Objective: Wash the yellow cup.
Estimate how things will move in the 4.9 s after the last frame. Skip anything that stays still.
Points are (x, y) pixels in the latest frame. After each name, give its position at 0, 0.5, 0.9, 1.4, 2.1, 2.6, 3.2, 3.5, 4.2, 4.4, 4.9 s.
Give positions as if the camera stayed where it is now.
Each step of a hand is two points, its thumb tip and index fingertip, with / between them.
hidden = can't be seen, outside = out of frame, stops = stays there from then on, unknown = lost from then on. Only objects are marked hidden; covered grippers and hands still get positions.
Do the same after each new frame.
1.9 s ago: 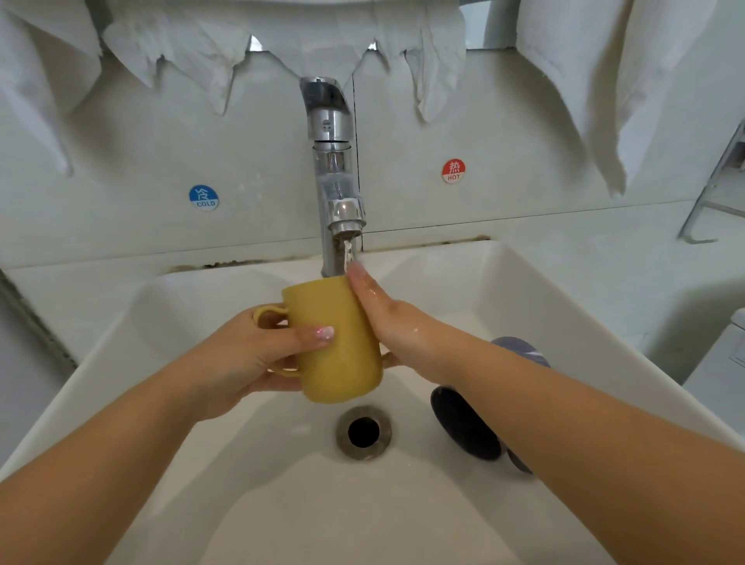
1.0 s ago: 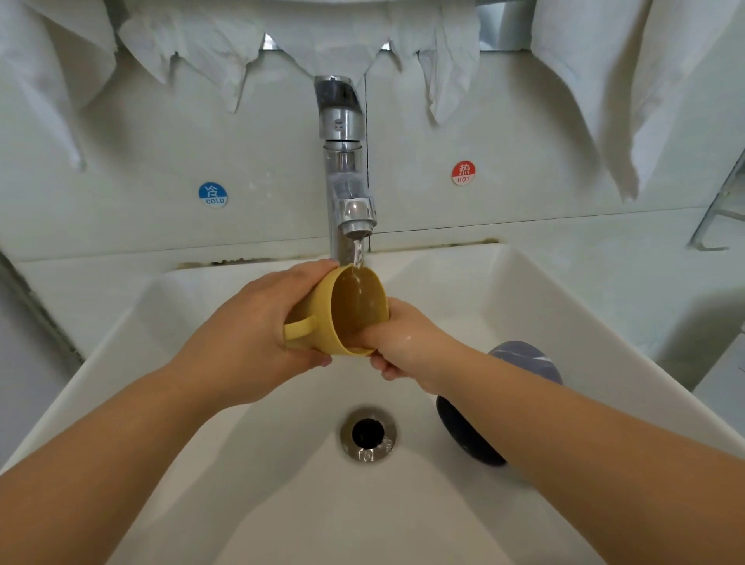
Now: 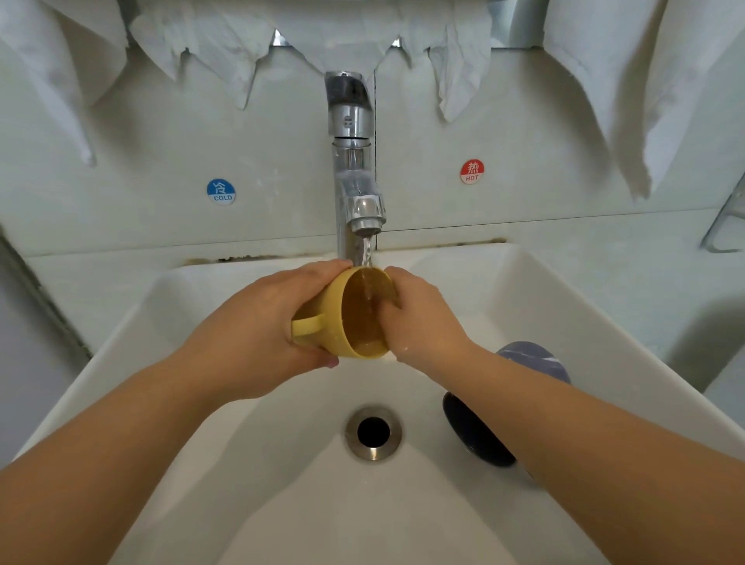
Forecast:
yellow cup: (349, 312) (345, 305) (339, 306) (335, 312) (341, 339) (324, 327) (328, 328) (334, 309) (342, 364) (350, 359) (343, 336)
left hand: (345, 362)/(361, 260) (344, 354)/(335, 257) (337, 297)/(290, 332) (318, 296)/(280, 325) (334, 314)/(296, 336) (318, 296)/(279, 324) (320, 297)/(284, 322) (315, 284)/(275, 314) (329, 401)/(344, 289) (351, 417)/(375, 321) (346, 394)/(357, 304)
right hand: (377, 289)/(369, 291) (378, 300)/(366, 308) (371, 332)/(353, 323) (354, 342)/(351, 340) (374, 327)/(371, 336) (360, 340)/(359, 343) (358, 313)/(374, 341) (347, 345)/(351, 347) (365, 330)/(366, 348) (363, 318)/(357, 333) (363, 328)/(364, 341)

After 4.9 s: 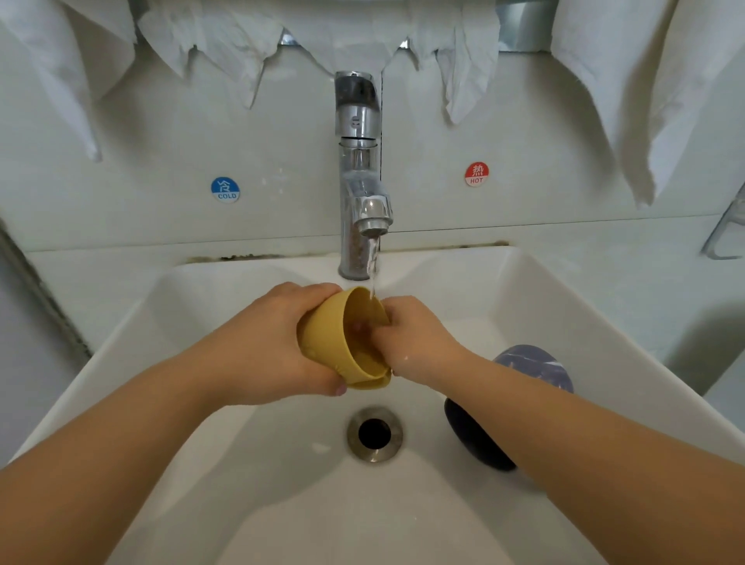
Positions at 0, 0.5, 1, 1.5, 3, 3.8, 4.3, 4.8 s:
yellow cup: (347, 337) (339, 334) (347, 333) (345, 324) (338, 307) (339, 306) (348, 333) (346, 325)
left hand: (350, 395)/(362, 305) (346, 394)/(362, 305) (351, 393)/(370, 307) (343, 378)/(360, 287) (343, 367)/(338, 264) (345, 363)/(336, 258) (342, 387)/(359, 288) (344, 380)/(353, 282)
right hand: (365, 329)/(367, 341) (363, 345)/(359, 344) (366, 337)/(357, 340) (365, 322)/(370, 345) (314, 347)/(335, 336) (326, 348)/(332, 331) (369, 314)/(386, 338) (364, 300)/(392, 325)

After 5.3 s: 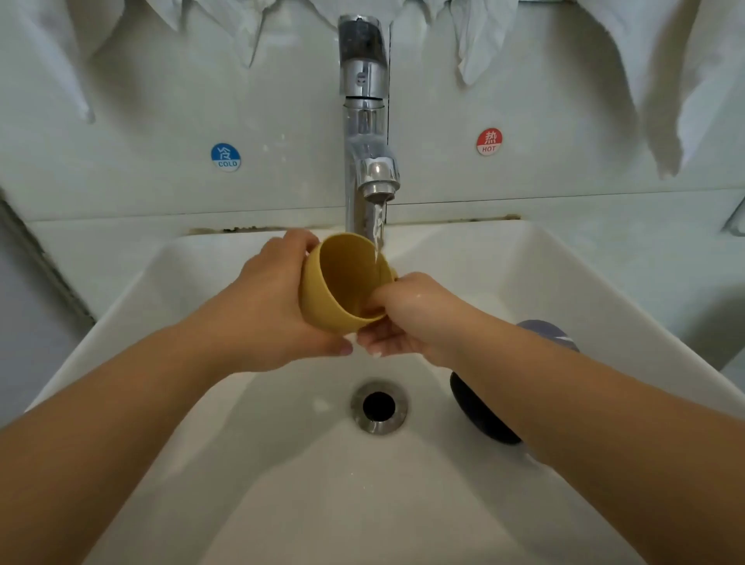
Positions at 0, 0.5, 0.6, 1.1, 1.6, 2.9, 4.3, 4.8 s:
yellow cup: (346, 283) (348, 287) (349, 286) (353, 294) (353, 294) (363, 283) (350, 299) (355, 310)
left hand: (363, 349)/(335, 248) (363, 347)/(358, 257) (369, 342)/(354, 255) (361, 356)/(354, 256) (361, 351)/(349, 250) (371, 342)/(346, 251) (349, 351)/(358, 273) (354, 362)/(364, 283)
right hand: (367, 303)/(357, 314) (368, 302)/(358, 300) (353, 319)/(352, 332) (361, 276)/(384, 314) (370, 303)/(383, 326) (389, 308)/(379, 320) (369, 313)/(372, 326) (371, 308)/(391, 317)

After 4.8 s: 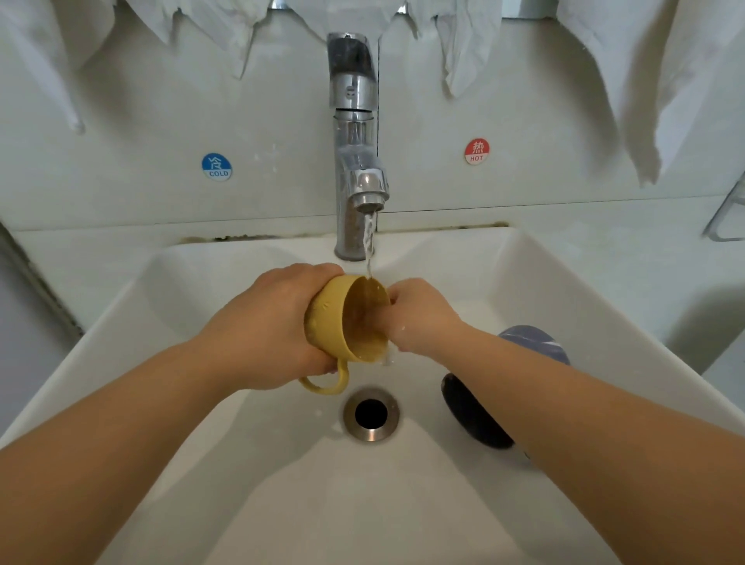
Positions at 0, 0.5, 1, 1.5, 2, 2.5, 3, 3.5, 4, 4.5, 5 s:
yellow cup: (347, 318) (355, 330) (332, 302) (346, 321) (351, 328) (359, 321) (345, 324) (359, 318) (346, 327) (350, 322) (360, 318)
left hand: (346, 370)/(355, 291) (340, 374)/(365, 297) (347, 356)/(341, 278) (357, 374)/(370, 290) (364, 380)/(370, 312) (355, 376)/(374, 290) (342, 381)/(359, 290) (365, 367)/(357, 310) (361, 376)/(354, 310) (373, 295)/(379, 306) (304, 292)/(332, 287)
right hand: (363, 315)/(383, 324) (370, 294)/(385, 303) (357, 296)/(336, 295) (365, 372)/(350, 362) (344, 363)/(328, 349) (349, 395)/(362, 389) (342, 395)/(351, 389) (374, 309)/(334, 295) (361, 324)/(338, 330) (344, 327)/(336, 295) (341, 326)/(339, 276)

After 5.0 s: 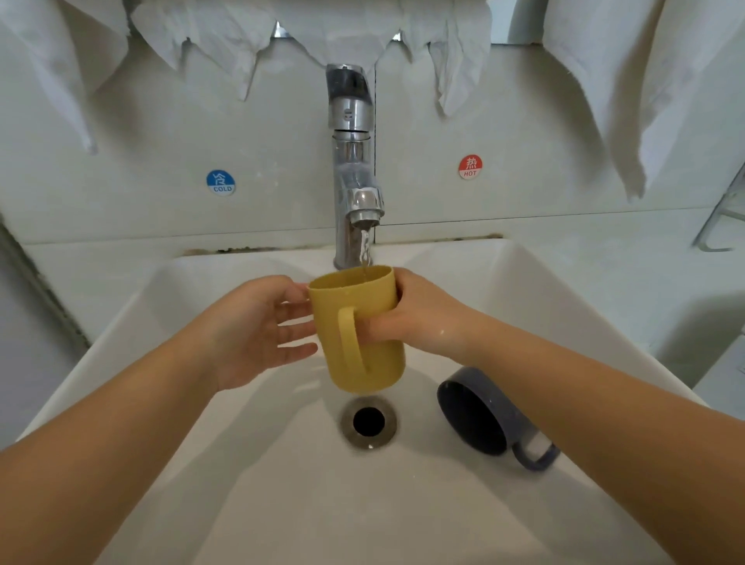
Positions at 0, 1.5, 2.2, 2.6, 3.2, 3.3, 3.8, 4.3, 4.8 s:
yellow cup: (357, 328) (367, 313) (339, 297) (367, 291) (379, 298) (380, 300) (350, 328) (370, 338) (361, 293)
left hand: (304, 303)/(330, 298) (346, 268)/(340, 311) (369, 314)/(354, 331) (388, 346)/(373, 347) (398, 356)/(376, 363) (390, 358)/(371, 365) (291, 283)/(276, 327) (314, 281)/(299, 333) (376, 323)/(343, 347)
right hand: (339, 336)/(337, 287) (348, 286)/(366, 288) (414, 291)/(400, 299) (419, 286)/(399, 298) (427, 281)/(414, 291) (427, 281)/(414, 293) (423, 289)/(415, 304) (424, 294)/(417, 307) (429, 294)/(424, 303)

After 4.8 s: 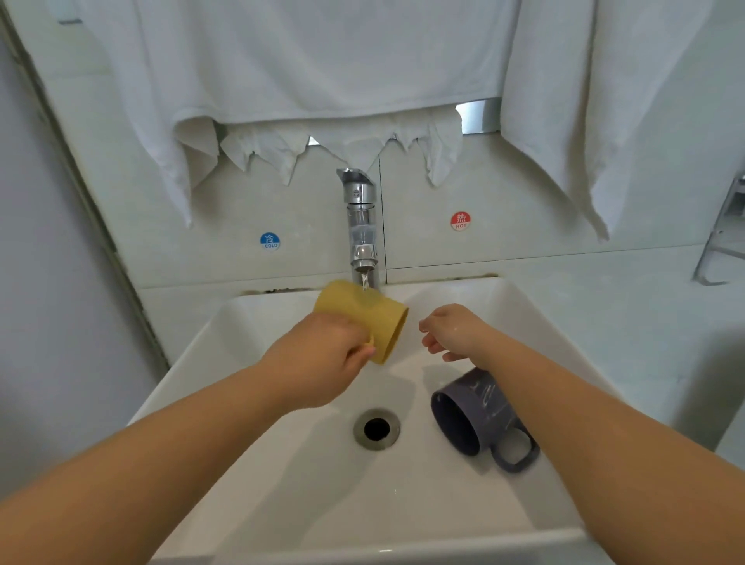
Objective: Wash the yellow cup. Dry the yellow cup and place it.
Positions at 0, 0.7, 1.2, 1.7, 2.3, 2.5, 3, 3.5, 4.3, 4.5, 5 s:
yellow cup: (362, 318) (368, 325) (314, 340) (321, 330) (306, 318) (294, 317) (477, 258) (726, 17) outside outside outside
left hand: (373, 341)/(348, 358) (295, 382)/(305, 375) (306, 297)/(293, 322) (302, 288)/(304, 316) (297, 353)/(296, 352) (282, 352)/(283, 356) (439, 196)/(437, 233) (682, 1)/(699, 1) outside outside outside
right hand: (425, 322)/(423, 331) (432, 328)/(427, 337) (388, 233)/(391, 170) (370, 232)/(343, 171) (451, 290)/(446, 268) (471, 309)/(463, 286) (466, 242)/(479, 221) outside outside outside outside

